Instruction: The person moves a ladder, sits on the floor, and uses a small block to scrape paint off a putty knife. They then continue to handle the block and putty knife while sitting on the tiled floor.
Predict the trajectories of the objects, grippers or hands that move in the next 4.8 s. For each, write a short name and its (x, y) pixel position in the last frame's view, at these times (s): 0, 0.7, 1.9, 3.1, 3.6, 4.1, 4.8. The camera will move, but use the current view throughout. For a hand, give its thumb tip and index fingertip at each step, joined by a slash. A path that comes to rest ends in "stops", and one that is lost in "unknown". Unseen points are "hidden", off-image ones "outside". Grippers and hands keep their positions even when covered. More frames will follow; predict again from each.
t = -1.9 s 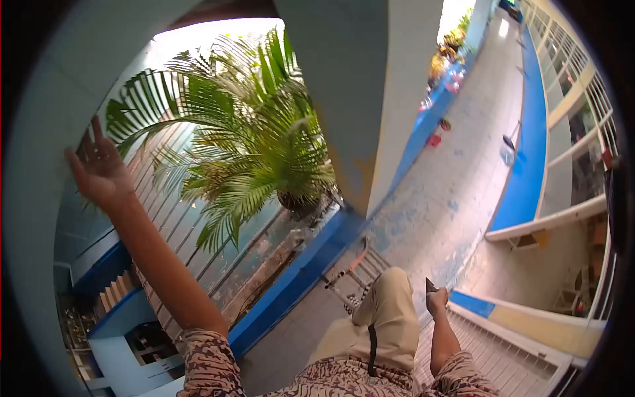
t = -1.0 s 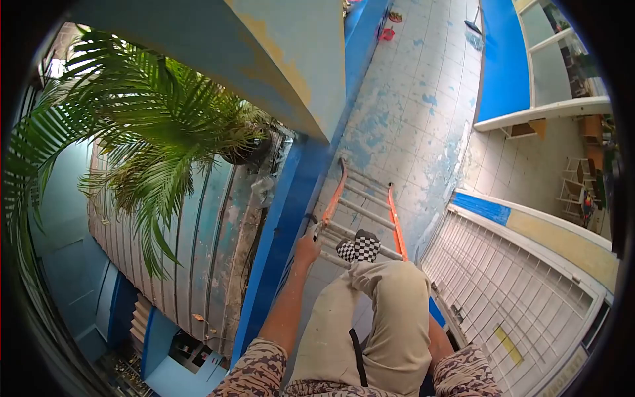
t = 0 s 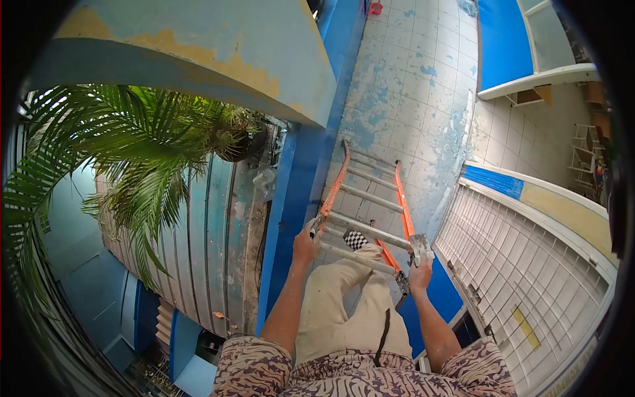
wide putty knife: (420, 247) (413, 248) (415, 249) (410, 254) (408, 259) (418, 253) (407, 245)
left hand: (320, 231)/(314, 218) (321, 232)/(313, 220) (323, 233)/(314, 221) (316, 254)/(317, 247) (314, 254)/(315, 246) (309, 253)/(313, 245) (319, 243)/(319, 235)
right hand: (416, 262)/(422, 251) (415, 266)/(416, 249) (415, 262)/(419, 253) (415, 268)/(415, 258) (412, 268)/(414, 261) (423, 261)/(427, 258) (394, 287)/(395, 291)

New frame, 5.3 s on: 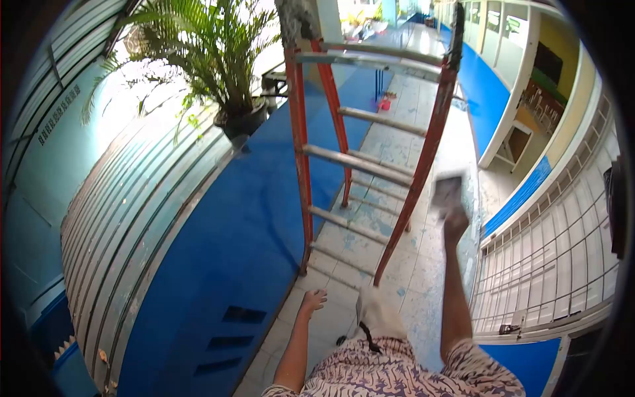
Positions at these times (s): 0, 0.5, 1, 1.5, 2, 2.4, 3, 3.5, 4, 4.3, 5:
orange folding ladder: (362, 159) (362, 159) (362, 159) (368, 138) (362, 164) (286, 224) (298, 264) (293, 275) (327, 264) stops
wide putty knife: (447, 194) (463, 198) (442, 103) (450, 82) (442, 80) (402, 113) (409, 188) (447, 197) (515, 229) (539, 238) (493, 157)
left hand: (326, 289)/(323, 290) (337, 221)/(350, 229) (325, 219)/(329, 230) (325, 220)/(336, 224) (307, 259)/(317, 260) (303, 295)/(313, 293) (325, 328)/(331, 327) (391, 322)/(392, 325) (460, 288)/(457, 293) (465, 264)/(461, 269) (445, 201)/(441, 206)
right hand: (450, 205)/(452, 201) (476, 203)/(470, 206) (451, 104)/(435, 105) (444, 83)/(436, 84) (445, 92)/(437, 104) (410, 128)/(400, 141) (424, 207)/(405, 196) (449, 202)/(445, 195) (509, 224)/(507, 225) (521, 246)/(520, 249) (482, 171)/(481, 173)

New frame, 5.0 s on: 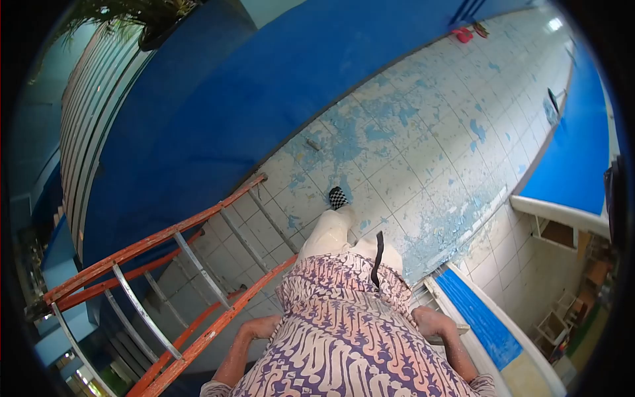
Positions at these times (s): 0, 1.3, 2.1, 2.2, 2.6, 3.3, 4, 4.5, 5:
wide putty knife: (446, 332) (480, 113) (441, 80) (423, 88) (306, 157) (330, 156) (315, 176) (316, 167) (326, 165)
small grey sanding block: (313, 145) (313, 145) (313, 145) (313, 145) (313, 145) (313, 145) (313, 145) (303, 131) (324, 125)
left hand: (288, 338)/(297, 324) (427, 296)/(417, 292) (409, 296)/(403, 288) (394, 298)/(390, 286) (297, 183)/(280, 173) (312, 164)/(317, 173) (304, 172)/(304, 175) (312, 157)/(310, 160) (314, 161)/(311, 162)
right hand: (408, 332)/(414, 323) (484, 163)/(477, 153) (416, 117)/(419, 118) (394, 113)/(393, 117) (299, 154)/(292, 150) (328, 131)/(326, 132) (319, 147)/(316, 137) (308, 136)/(305, 132) (324, 127)/(323, 122)

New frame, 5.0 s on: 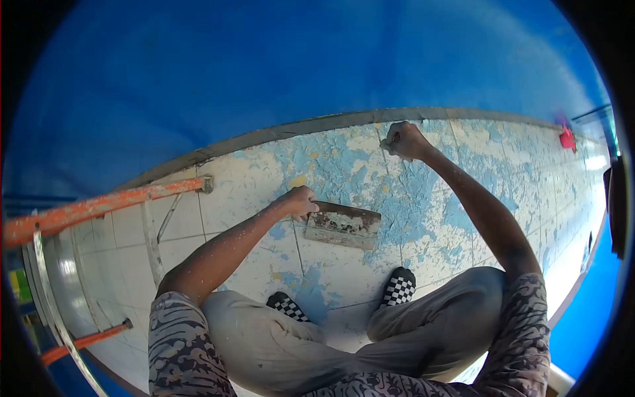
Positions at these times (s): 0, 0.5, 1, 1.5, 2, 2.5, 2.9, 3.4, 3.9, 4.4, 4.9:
wide putty knife: (342, 226) (341, 224) (341, 224) (341, 224) (341, 224) (341, 224) (341, 224) (342, 225) (363, 147) (391, 151) (459, 164)
small grey sanding block: (388, 144) (325, 166) (327, 173) (325, 166) (328, 159) (343, 166) (395, 131) (421, 183) (380, 192) (474, 159) (467, 200)
left hand: (324, 206)/(316, 205) (315, 148)/(320, 143) (326, 157)/(302, 168) (314, 160)/(309, 164) (311, 146)/(311, 157) (324, 160)/(321, 155) (313, 235)/(328, 214) (322, 238)/(331, 227) (334, 149)/(334, 142) (383, 161)/(361, 146) (455, 165)/(460, 181)
right hand: (386, 148)/(386, 138) (324, 164)/(318, 147) (327, 166)/(325, 157) (325, 167)/(321, 158) (326, 156)/(321, 152) (330, 161)/(325, 160) (403, 139)/(395, 134) (428, 188)/(422, 172) (396, 214)/(385, 197) (465, 173)/(465, 168) (458, 210)/(460, 195)

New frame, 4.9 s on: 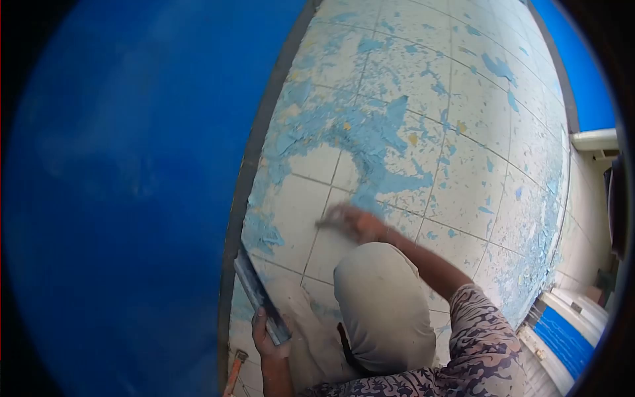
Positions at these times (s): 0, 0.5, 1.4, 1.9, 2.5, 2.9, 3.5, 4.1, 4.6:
wide putty knife: (260, 293) (289, 215) (325, 256) (327, 253) (382, 258) (422, 259) (392, 258) (444, 283) (352, 387)
small grey sanding block: (332, 222) (358, 181) (359, 256) (370, 260) (376, 255) (364, 245) (346, 240) (314, 292) (299, 314)
left hand: (256, 306)/(270, 309) (284, 227)/(289, 223) (321, 273)/(329, 257) (337, 275)/(337, 259) (381, 278)/(375, 256) (365, 242)/(359, 245) (346, 239)/(332, 236) (317, 299)/(313, 277) (286, 318)/(308, 303)
right hand: (343, 225)/(330, 213) (361, 196)/(354, 181) (360, 267)/(354, 254) (367, 261)/(368, 242) (379, 268)/(391, 250) (422, 262)/(426, 250) (393, 279)/(390, 253) (450, 303)/(458, 283) outside

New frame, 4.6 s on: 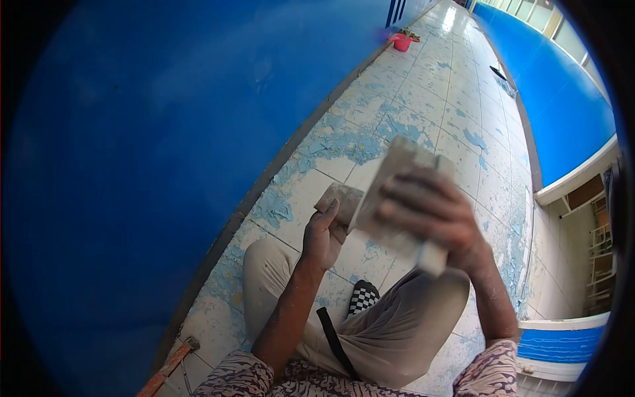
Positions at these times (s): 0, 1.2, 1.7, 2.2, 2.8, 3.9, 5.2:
wide putty knife: (407, 203) (336, 204) (356, 181) (347, 201) (370, 234) (368, 254) (352, 262)
small grey sanding block: (338, 202) (275, 198) (299, 160) (297, 178) (346, 222) (343, 227) (339, 233)
left hand: (328, 200)/(347, 195) (254, 210)/(284, 183) (279, 179)/(325, 158) (299, 185)/(324, 173) (353, 226)/(360, 221) (340, 224)/(353, 222) (338, 233)/(353, 233)
right hand: (399, 233)/(385, 203) (327, 257)/(299, 239) (347, 222)/(324, 199) (346, 227)/(320, 216) (378, 211)/(379, 209) (371, 229)/(374, 232) (364, 239)/(369, 239)

